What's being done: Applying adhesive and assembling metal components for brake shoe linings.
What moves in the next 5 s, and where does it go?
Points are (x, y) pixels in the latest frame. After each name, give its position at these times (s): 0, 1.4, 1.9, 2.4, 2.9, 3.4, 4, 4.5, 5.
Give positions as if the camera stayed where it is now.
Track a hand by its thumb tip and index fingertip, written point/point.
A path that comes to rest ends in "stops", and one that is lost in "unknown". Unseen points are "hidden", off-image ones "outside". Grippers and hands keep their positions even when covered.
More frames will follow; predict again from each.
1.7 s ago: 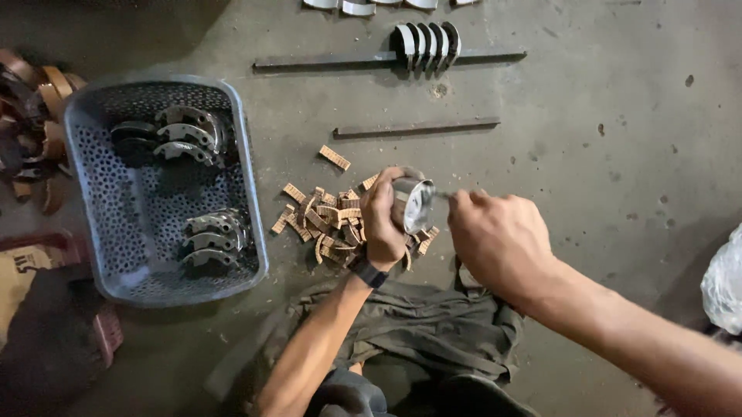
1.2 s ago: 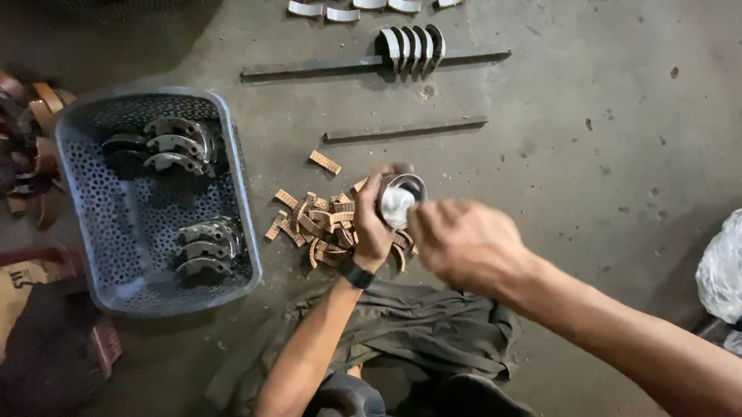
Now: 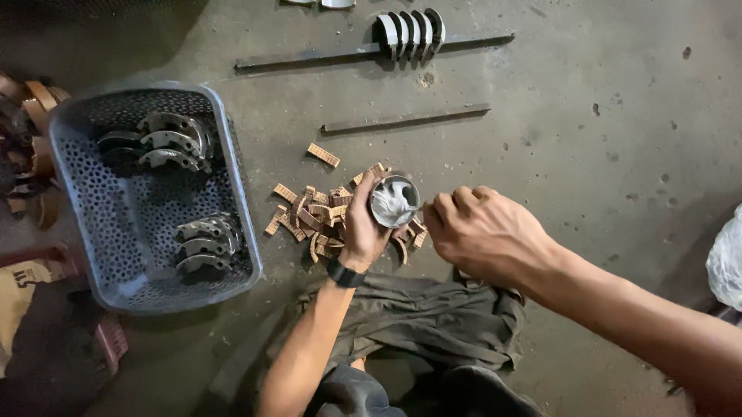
small metal cup of adhesive: (394, 200) (403, 210) (393, 204) (401, 211) stops
black-handled spreading knife: (422, 208) (422, 203) (427, 202) (428, 202) (431, 197) (432, 200) (422, 228) (426, 229) (429, 200)
left hand: (365, 176)/(399, 178) (370, 184)/(400, 178) (363, 179)/(391, 173) (367, 183)/(396, 179) (372, 183)/(400, 179) stops
right hand: (447, 227)/(445, 205) (427, 219)/(432, 219) (442, 217)/(455, 219) (444, 217)/(449, 215) (444, 204)/(452, 209) (441, 209)/(454, 218) (427, 253)/(427, 246) (425, 256)/(427, 249) (439, 214)/(446, 215)

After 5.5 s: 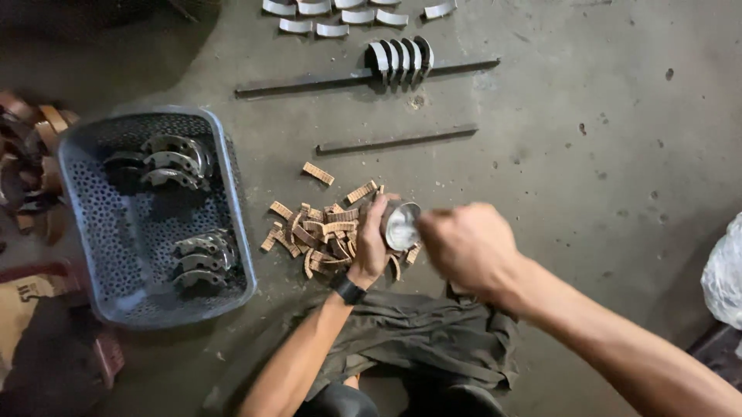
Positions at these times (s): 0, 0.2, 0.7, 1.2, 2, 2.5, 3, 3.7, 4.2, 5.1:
black-handled spreading knife: (419, 221) (413, 233) (414, 239) (411, 227) (426, 233) (424, 241) (427, 244) (447, 232) (452, 230) (466, 237)
left hand: (374, 197)/(401, 197) (376, 196)/(401, 198) (376, 196)/(403, 201) (372, 198)/(398, 195) (366, 193)/(395, 206) (368, 194)/(397, 202) (367, 199)/(393, 196) (365, 197)/(408, 219) (372, 201)/(414, 225) (361, 202)/(393, 203)
right hand: (427, 238)/(434, 235) (421, 243)/(430, 247) (428, 255)/(433, 260) (425, 249)/(427, 241) (447, 248)/(433, 232) (448, 260)/(426, 243) (431, 248)/(438, 248) (446, 240)/(453, 228) (454, 239)/(461, 225) (473, 248)/(476, 239)

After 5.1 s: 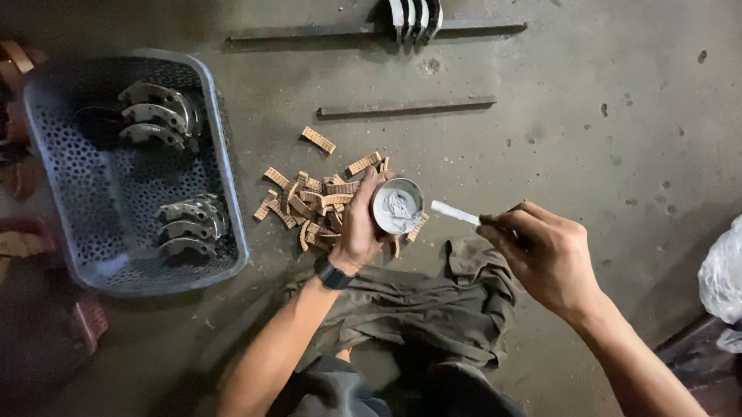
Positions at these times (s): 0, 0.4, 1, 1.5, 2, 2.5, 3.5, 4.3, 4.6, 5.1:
small metal cup of adhesive: (398, 205) (400, 210) (390, 192) (393, 200) (392, 211) (388, 208) (384, 204) (388, 210) (388, 209) (382, 215)
black-handled spreading knife: (480, 221) (470, 219) (441, 231) (474, 210) (455, 223) (452, 230) (454, 226) (443, 224) (445, 227) (455, 228)
left hand: (365, 174)/(399, 177) (367, 177)/(403, 179) (366, 175)/(414, 186) (369, 172)/(421, 203) (373, 184)/(420, 209) (367, 180)/(420, 198) (359, 185)/(413, 192) (372, 195)/(420, 199) (368, 191)/(419, 199) (357, 179)/(409, 201)
right hand: (487, 234)/(490, 224) (479, 223)/(479, 223) (451, 238)/(451, 224) (476, 217)/(480, 208) (463, 232)/(459, 227) (463, 238)/(462, 232) (461, 231)/(461, 229) (451, 226)/(450, 224) (456, 231)/(454, 228) (453, 238)/(456, 225)

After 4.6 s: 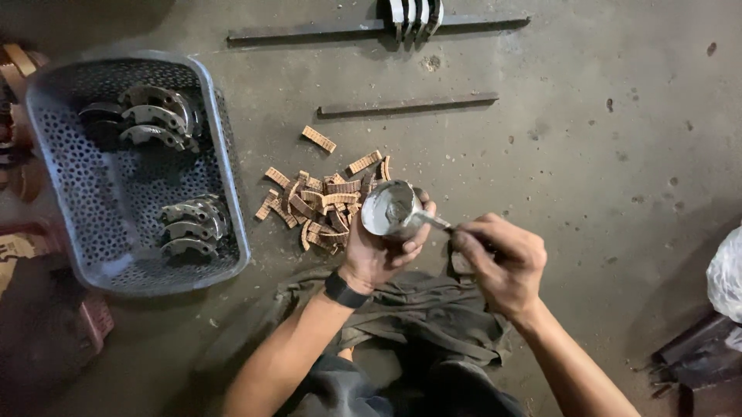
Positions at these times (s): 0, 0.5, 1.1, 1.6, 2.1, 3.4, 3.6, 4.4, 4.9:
small metal cup of adhesive: (392, 210) (386, 216) (382, 223) (382, 227) (384, 231) (381, 237) (383, 237) (375, 220) (398, 206)
black-handled spreading knife: (450, 229) (460, 230) (440, 238) (422, 266) (436, 250) (430, 273) (428, 273) (418, 281) (485, 228)
left hand: (372, 190)/(424, 199) (360, 178)/(414, 201) (348, 200)/(408, 204) (368, 193)/(407, 207) (374, 182)/(411, 206) (370, 193)/(406, 217) (371, 194)/(407, 218) (358, 182)/(395, 195) (363, 180)/(403, 190)
right hand: (461, 234)/(459, 230) (458, 240)/(461, 227) (448, 243)/(445, 247) (430, 273)/(432, 267) (442, 259)/(441, 259) (438, 286)/(436, 281) (438, 283)/(436, 282) (424, 287)/(426, 282) (494, 241)/(496, 224)

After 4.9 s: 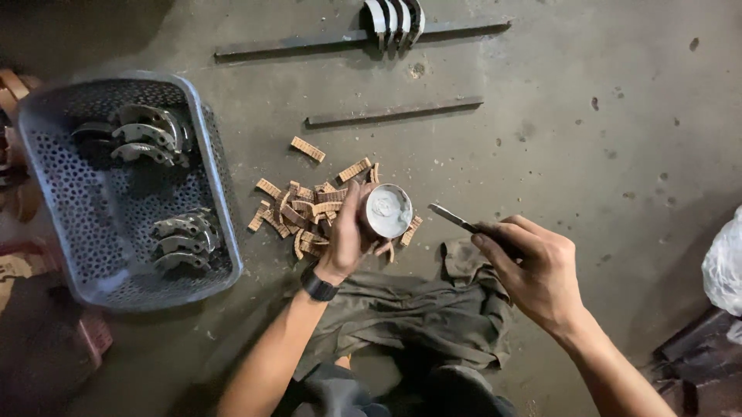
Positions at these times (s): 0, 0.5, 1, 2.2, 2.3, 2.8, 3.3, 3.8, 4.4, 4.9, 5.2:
small metal cup of adhesive: (386, 211) (400, 212) (415, 224) (413, 230) (412, 225) (411, 176) (421, 169) stops
black-handled spreading knife: (470, 227) (478, 234) (478, 233) (463, 244) (461, 249) (461, 204) (463, 177) (436, 206) (444, 230) (433, 262) (420, 258)
curved tan brake lining: hidden hidden hidden hidden hidden hidden hidden hidden (349, 248) (382, 235) (390, 237)
left hand: (351, 186)/(390, 195) (395, 249)/(394, 191) (402, 256)/(410, 197) (398, 260)/(410, 203) (403, 259)/(408, 198) (416, 196)/(408, 154) (374, 168)/(352, 127) (352, 234)/(339, 234) (342, 238)/(342, 220) (374, 264)/(351, 261) (382, 266)/(358, 269)
right hand: (478, 239)/(479, 223) (484, 256)/(480, 234) (492, 248)/(488, 234) (481, 253)/(473, 246) (470, 255)/(463, 250) (465, 213)/(463, 206) (461, 185)/(475, 175) (432, 213)/(444, 201) (441, 236)/(457, 220) (443, 269)/(434, 285) (428, 262)/(420, 269)

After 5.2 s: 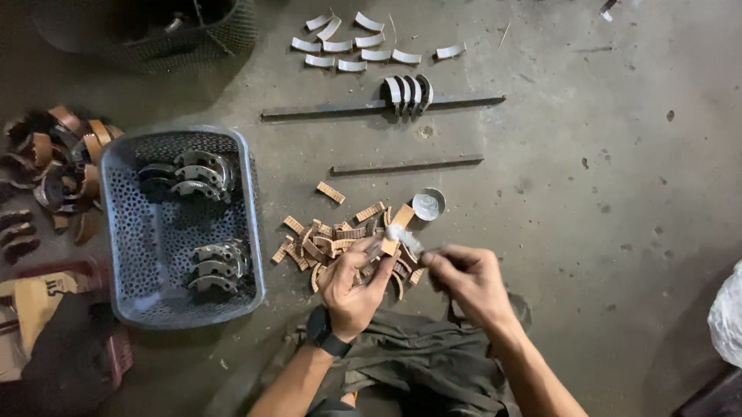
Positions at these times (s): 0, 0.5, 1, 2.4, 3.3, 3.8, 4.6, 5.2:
black-handled spreading knife: (423, 255) (430, 234) (438, 222) (414, 244) (430, 225) (455, 228) (449, 214) (429, 210)
curved tan brake lining: (397, 229) (399, 229) (390, 253) (394, 218) (397, 223) (367, 171) (386, 40) (386, 40)
left hand: (390, 256)/(370, 255) (397, 255)/(377, 257) (379, 241)/(392, 224) (388, 243)/(373, 236) (394, 251)/(377, 247) (358, 188)/(348, 186) unknown
right hand: (429, 257)/(423, 266) (435, 240)/(435, 239) (439, 236)/(434, 223) (417, 247)/(412, 255) (433, 232)/(432, 228) (456, 233)/(461, 229) (450, 222)/(454, 215) (429, 214)/(438, 212)

